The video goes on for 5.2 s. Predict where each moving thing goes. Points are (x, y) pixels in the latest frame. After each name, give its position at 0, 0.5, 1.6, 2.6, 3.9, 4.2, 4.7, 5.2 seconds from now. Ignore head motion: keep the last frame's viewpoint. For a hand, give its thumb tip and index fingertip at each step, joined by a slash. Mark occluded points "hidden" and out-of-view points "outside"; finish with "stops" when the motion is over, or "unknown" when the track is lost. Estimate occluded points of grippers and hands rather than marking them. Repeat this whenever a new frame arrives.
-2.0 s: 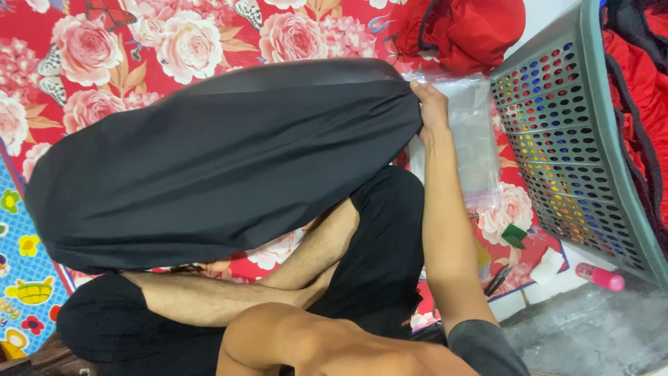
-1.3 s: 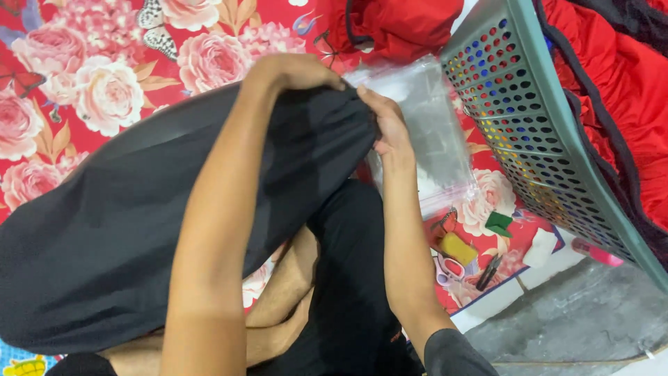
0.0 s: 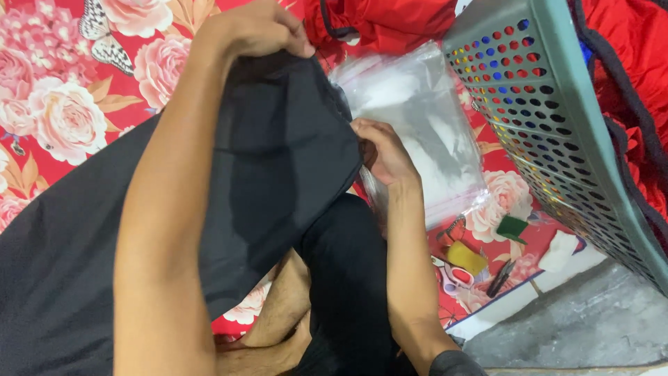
black fabric seat cover: (193, 230) (165, 226) (188, 227) (182, 238) (185, 227) (167, 238) (171, 219) (171, 219)
left hand: (301, 51)/(302, 50) (299, 53)/(301, 41) (334, 57)/(313, 64) (319, 62)/(310, 61) (49, 225)/(54, 230) (22, 244)/(17, 238) (198, 344)/(119, 305) (208, 342)/(135, 294)
right hand: (359, 127)/(358, 135) (365, 127)/(361, 124) (385, 121)/(376, 115) (359, 122)/(354, 125) (360, 125)/(363, 113) (352, 147)/(359, 128) (353, 272)/(367, 245) (444, 298)/(448, 281)

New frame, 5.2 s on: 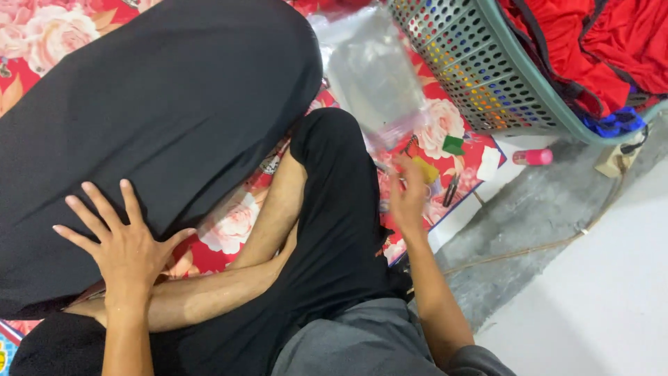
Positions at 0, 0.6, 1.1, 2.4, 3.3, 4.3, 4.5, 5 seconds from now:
green scouring pad: (453, 145) (455, 146) (389, 126) (116, 186) (127, 191) (117, 177) (120, 152) (119, 149)
left hand: (192, 229)/(122, 180) (197, 228)/(125, 184) (153, 198)/(104, 177) (169, 195)/(89, 159) (170, 203)/(93, 163) (178, 201)/(88, 167) stops
right hand: (391, 176)/(391, 159) (451, 158)/(458, 141) (385, 128)/(395, 112) (126, 195)/(116, 195) (138, 193)/(129, 193) (125, 180)/(115, 182) (125, 170)/(115, 172) (125, 166)/(117, 168)

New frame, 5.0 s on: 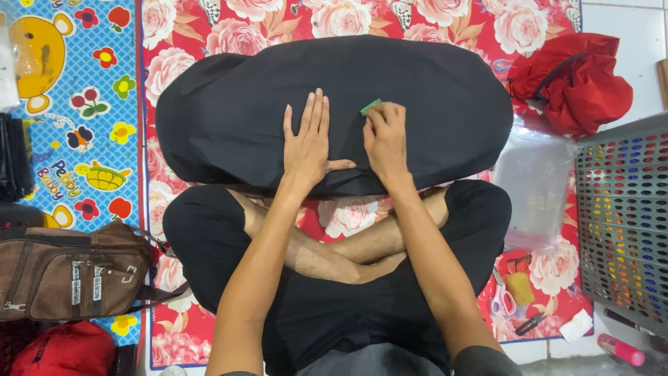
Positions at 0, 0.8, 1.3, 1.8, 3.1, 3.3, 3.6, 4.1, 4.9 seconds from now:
green scouring pad: (372, 108) (395, 132) (445, 126) (341, 92) (315, 42) (294, 65) (341, 5) hidden hidden
left hand: (353, 166)/(327, 99) (356, 164)/(336, 102) (399, 186)/(382, 192) (346, 140)/(314, 92) (353, 142)/(310, 93) (354, 142)/(310, 93) stops
right hand: (364, 121)/(359, 118) (397, 139)/(396, 135) (450, 128)/(452, 125) (342, 104)/(339, 97) (315, 50)/(312, 49) (308, 65)/(298, 57) (344, 12)/(342, 9) (340, 28)/(333, 26) (339, 54)/(332, 47)

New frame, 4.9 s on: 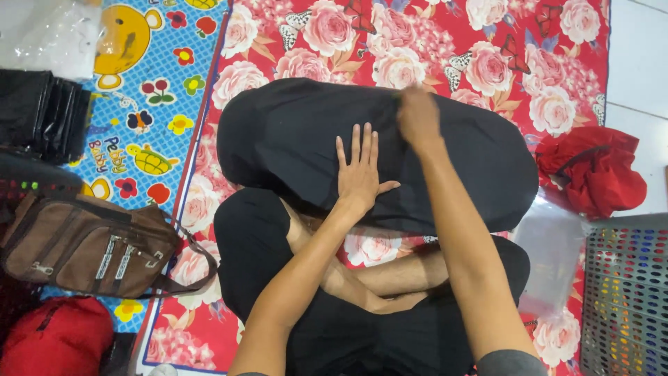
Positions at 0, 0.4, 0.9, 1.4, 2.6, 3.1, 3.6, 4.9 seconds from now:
green scouring pad: hidden (400, 119) (384, 155) (395, 180) (527, 366) outside outside outside
yellow sponge: (521, 357) (521, 357) (521, 357) (521, 357) (521, 357) (521, 357) (529, 368) (475, 183)
left hand: (399, 182)/(375, 132) (398, 183)/(374, 132) (389, 185)/(373, 132) (374, 202)/(372, 133) (444, 229)/(433, 240) (417, 185)/(426, 172) (411, 181)/(424, 169) (431, 190)/(432, 176)
right hand: (402, 105)/(397, 98) (405, 126)/(401, 123) (394, 166)/(389, 160) (402, 196)/(395, 191) (546, 375)/outside outside outside/(553, 372) (505, 199)/(509, 190)

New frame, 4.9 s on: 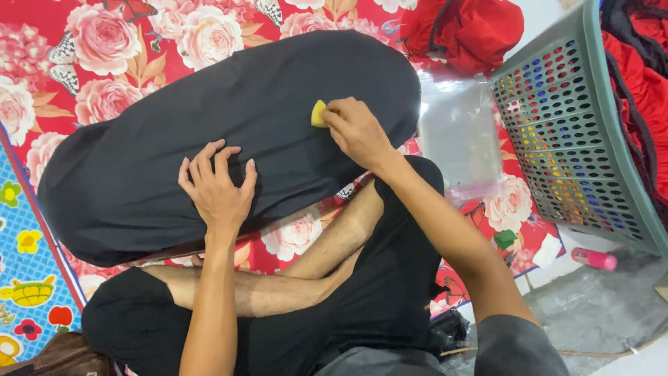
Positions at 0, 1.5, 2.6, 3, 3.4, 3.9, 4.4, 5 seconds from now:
yellow sponge: (320, 114) (410, 52) (412, 94) (408, 116) (380, 126) (344, 162) (283, 143) (267, 93)
left hand: (249, 163)/(235, 151) (244, 162)/(229, 154) (236, 168)/(217, 156) (232, 170)/(214, 160) (242, 169)/(226, 163) (230, 162)/(229, 156) (96, 181)/(73, 173) (103, 213)/(55, 202)
right hand: (335, 118)/(330, 109) (409, 52)/(410, 51) (413, 102)/(416, 93) (408, 121)/(412, 115) (378, 140)/(375, 136) (337, 182)/(333, 178) (271, 168)/(263, 164) (249, 113)/(241, 108)

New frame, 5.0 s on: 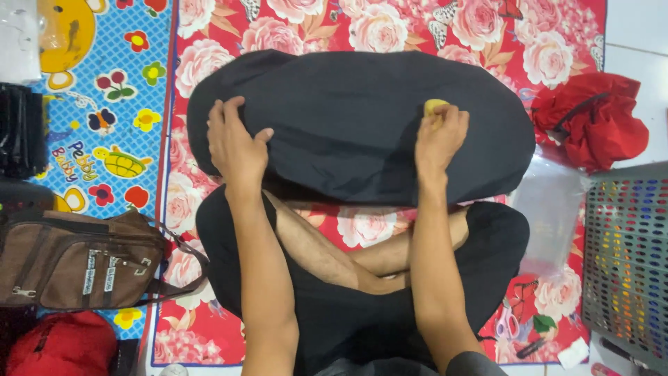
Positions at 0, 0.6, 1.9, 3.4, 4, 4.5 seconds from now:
yellow sponge: (435, 109) (408, 68) (269, 56) (291, 130) (257, 149) (232, 162)
left hand: (268, 135)/(242, 105) (275, 138)/(239, 102) (283, 134)/(226, 114) (190, 130)/(163, 133) (134, 161)/(120, 175) (125, 156)/(113, 173)
right hand: (428, 120)/(429, 114) (404, 75)/(405, 67) (287, 74)/(279, 67) (301, 135)/(303, 137) (284, 181)/(280, 185) (240, 167)/(244, 168)

